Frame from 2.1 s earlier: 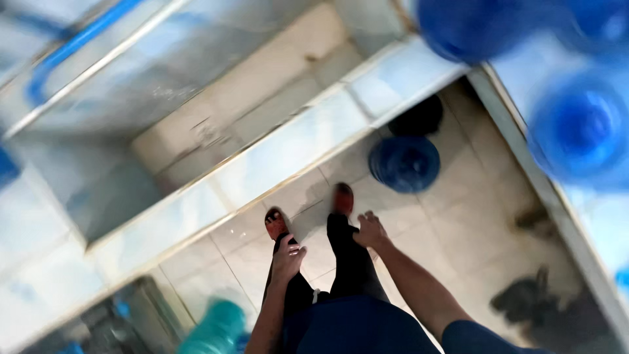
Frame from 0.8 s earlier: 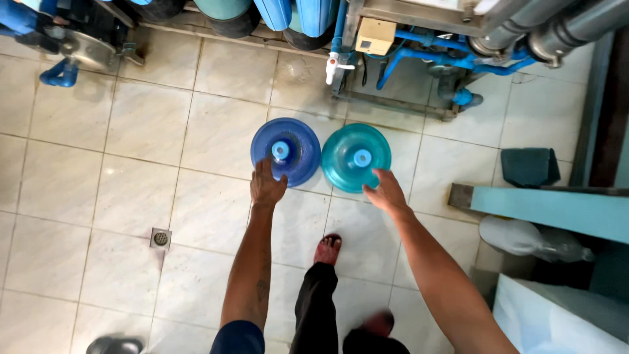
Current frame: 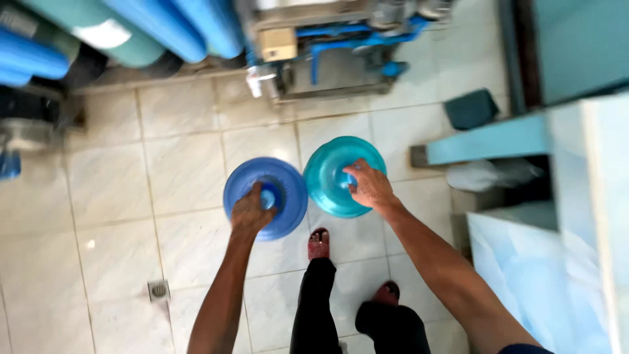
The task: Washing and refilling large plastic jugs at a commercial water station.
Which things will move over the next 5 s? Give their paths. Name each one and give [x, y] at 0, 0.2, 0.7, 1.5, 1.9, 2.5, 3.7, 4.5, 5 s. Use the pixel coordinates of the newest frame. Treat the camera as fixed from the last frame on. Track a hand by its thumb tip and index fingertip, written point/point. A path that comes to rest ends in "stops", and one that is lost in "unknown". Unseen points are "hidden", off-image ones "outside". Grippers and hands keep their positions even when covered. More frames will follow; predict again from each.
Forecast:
blue plastic water jug: [265, 198] [319, 265] outside outside outside outside outside outside outside
teal plastic water jug: [344, 177] [416, 238] hidden outside outside outside outside outside outside
left hand: [274, 211]/[263, 194] [292, 254]/[284, 227] unknown
right hand: [353, 188]/[345, 174] [414, 256]/[404, 235] unknown

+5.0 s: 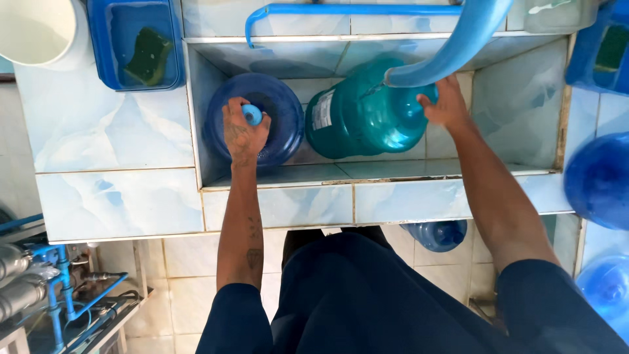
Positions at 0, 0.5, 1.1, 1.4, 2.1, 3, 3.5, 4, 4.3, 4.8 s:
blue plastic water jug: [255, 121] [257, 118] [287, 111] [348, 95] [363, 102] [353, 99] [355, 101] [340, 116] [336, 116] [331, 115]
teal plastic water jug: [369, 112] [372, 105] [426, 115] [483, 118] [487, 115] stops
left hand: [264, 116]/[246, 104] [265, 114]/[247, 102] [307, 103]/[285, 88] [361, 86]/[344, 78] [380, 92]/[367, 85] [367, 88]/[350, 72] [370, 94]/[355, 71] [294, 107]/[284, 109] [283, 115]/[277, 119] [296, 104]/[290, 107]
right hand: [418, 99]/[421, 75] [442, 90]/[453, 107] [485, 91]/[509, 102] [513, 101]/[551, 99] [515, 97]/[551, 95] [515, 97]/[552, 95] [517, 96]/[554, 94] [517, 97]/[551, 97] [517, 97]/[548, 99] [501, 99]/[529, 99]

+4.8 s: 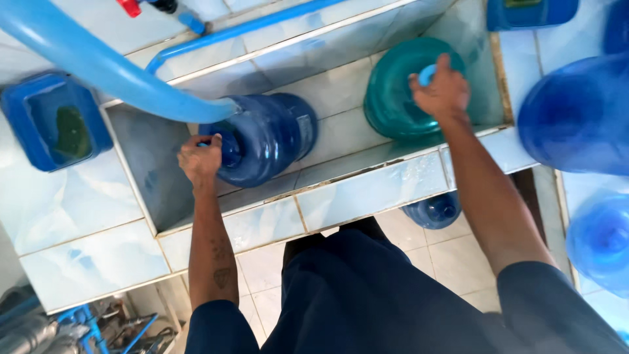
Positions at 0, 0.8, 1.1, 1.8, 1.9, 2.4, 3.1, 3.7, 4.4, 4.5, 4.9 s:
blue plastic water jug: [258, 138] [226, 149] [213, 151] [181, 165] [177, 166] [205, 159] [197, 150] [202, 149] [199, 147] [202, 148] [205, 146]
teal plastic water jug: [414, 89] [332, 112] [325, 113] stops
yellow and green sponge: [72, 133] [72, 133] [72, 133] [72, 133] [69, 135] [53, 120] [270, 126] [244, 163] [246, 150] [250, 143] [250, 154]
left hand: [218, 138]/[214, 142] [218, 142]/[211, 143] [222, 138]/[204, 133] [172, 161]/[154, 145] [170, 159]/[154, 143] [224, 150]/[219, 134] [214, 155]/[192, 132] [216, 135]/[197, 133] [219, 136]/[200, 133] [219, 135]/[200, 132] [221, 136]/[204, 125]
right hand: [412, 76]/[440, 67] [316, 113]/[332, 83] [310, 119]/[333, 85] [60, 148]/[31, 126] [69, 145]/[45, 122] [36, 125]/[52, 114] [263, 139]/[272, 118] [228, 163]/[224, 139] [235, 160]/[229, 134] [237, 152]/[229, 126] [237, 156]/[236, 131]

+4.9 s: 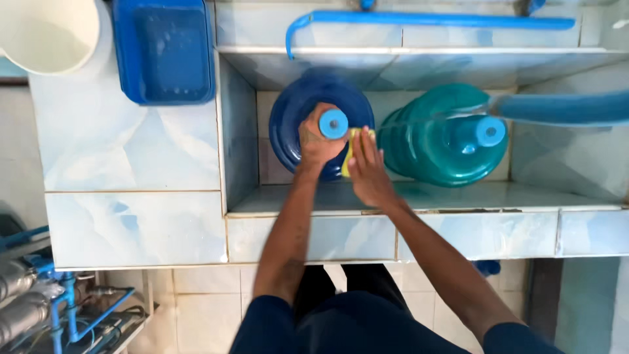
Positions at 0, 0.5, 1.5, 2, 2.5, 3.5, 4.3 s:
yellow and green sponge: [357, 150] [352, 103] [365, 150] [362, 160] [349, 107] [339, 159] [338, 92]
left hand: [342, 122]/[333, 104] [346, 127]/[333, 115] [351, 127]/[340, 116] [350, 134]/[333, 118] [344, 138]/[333, 125] [295, 105]/[279, 100] [295, 115]/[283, 109]
right hand: [346, 149]/[352, 121] [345, 130]/[349, 100] [349, 154]/[353, 127] [352, 171]/[355, 144] [342, 138]/[349, 109] [328, 166]/[343, 133] [324, 113]/[332, 88]

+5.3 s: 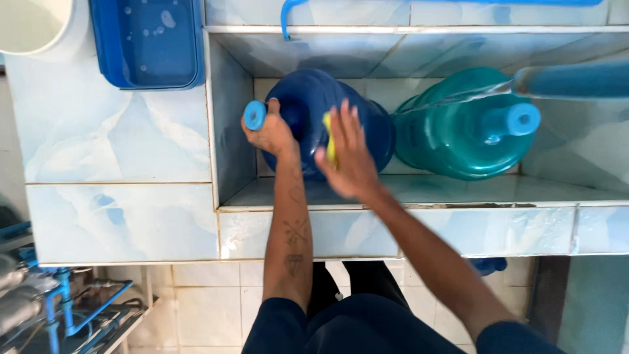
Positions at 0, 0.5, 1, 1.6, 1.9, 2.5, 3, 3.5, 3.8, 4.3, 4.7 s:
blue plastic water jug: [324, 125] [325, 121] [327, 124] [335, 124] [335, 122] [338, 125] [340, 121] [333, 127] [336, 125] [333, 118] [336, 125]
yellow and green sponge: [332, 139] [334, 136] [345, 125] [346, 78] [353, 118] [345, 77] [345, 71] [344, 93] [354, 95] [362, 80] [362, 106]
left hand: [285, 103]/[274, 102] [280, 101]/[265, 98] [278, 105]/[265, 101] [289, 108]/[272, 98] [283, 102]/[270, 97] [290, 111]/[275, 102] [286, 106]/[270, 99] [279, 106]/[263, 102] [274, 110]/[263, 106] [271, 103]/[262, 99] [277, 105]/[266, 101]
right hand: [320, 134]/[332, 101] [333, 123]/[349, 97] [339, 119]/[351, 94] [343, 89]/[348, 74] [337, 117]/[355, 92] [346, 92]/[348, 72] [338, 87]/[341, 77] [340, 108]/[343, 83] [338, 105]/[355, 85] [346, 92]/[362, 81] [344, 111]/[364, 88]

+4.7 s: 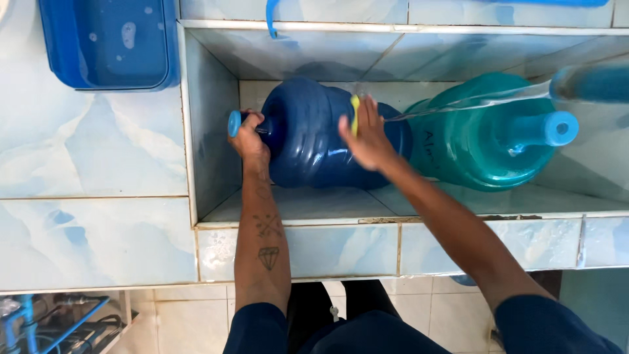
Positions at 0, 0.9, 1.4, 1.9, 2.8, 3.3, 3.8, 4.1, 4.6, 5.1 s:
yellow and green sponge: [356, 115] [362, 119] hidden hidden hidden hidden [405, 111] [399, 141] [404, 164] [407, 153]
left hand: [263, 112]/[251, 108] [265, 116]/[251, 109] [265, 113]/[251, 105] [271, 118]/[257, 109] [266, 117]/[253, 108] [254, 119]/[243, 112] [252, 108]/[243, 100] [251, 105]/[244, 103] [256, 104]/[246, 99] [251, 101]/[244, 99]
right hand: [336, 121]/[358, 95] [354, 116]/[365, 96] [350, 103]/[364, 90] [357, 102]/[372, 91] [368, 105]/[381, 89] [391, 117]/[399, 98] [384, 97]/[396, 98] [386, 125]/[404, 116] [400, 120]/[401, 143] [394, 120]/[413, 125]

